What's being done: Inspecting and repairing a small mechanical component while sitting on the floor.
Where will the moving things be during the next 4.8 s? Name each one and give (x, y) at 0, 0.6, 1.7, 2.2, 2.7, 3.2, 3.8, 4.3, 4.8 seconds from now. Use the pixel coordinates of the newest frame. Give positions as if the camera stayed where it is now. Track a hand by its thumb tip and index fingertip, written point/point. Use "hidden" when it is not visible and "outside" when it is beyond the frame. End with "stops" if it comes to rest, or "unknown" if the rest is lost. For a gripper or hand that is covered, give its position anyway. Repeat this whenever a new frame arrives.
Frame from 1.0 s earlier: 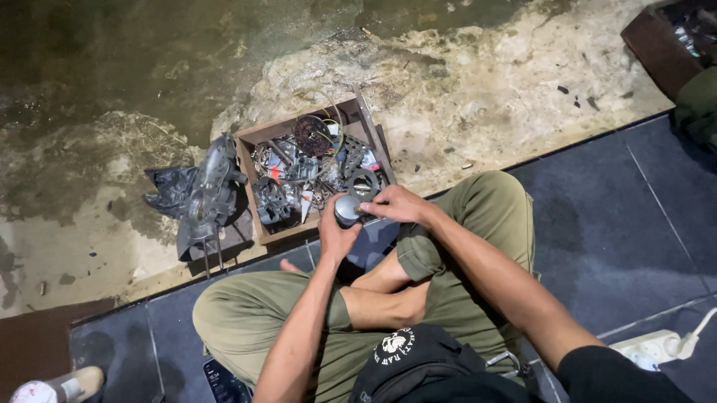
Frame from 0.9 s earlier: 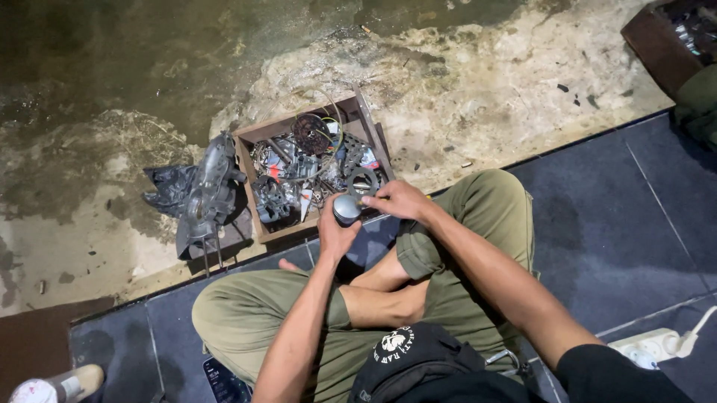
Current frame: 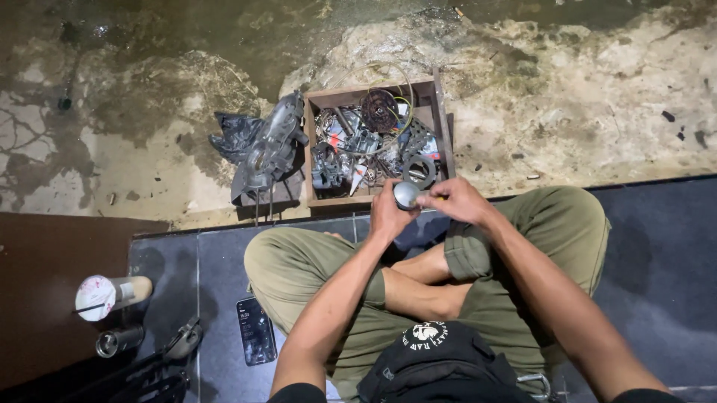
right hand: (422, 202)/(435, 207) (426, 191)/(442, 204) stops

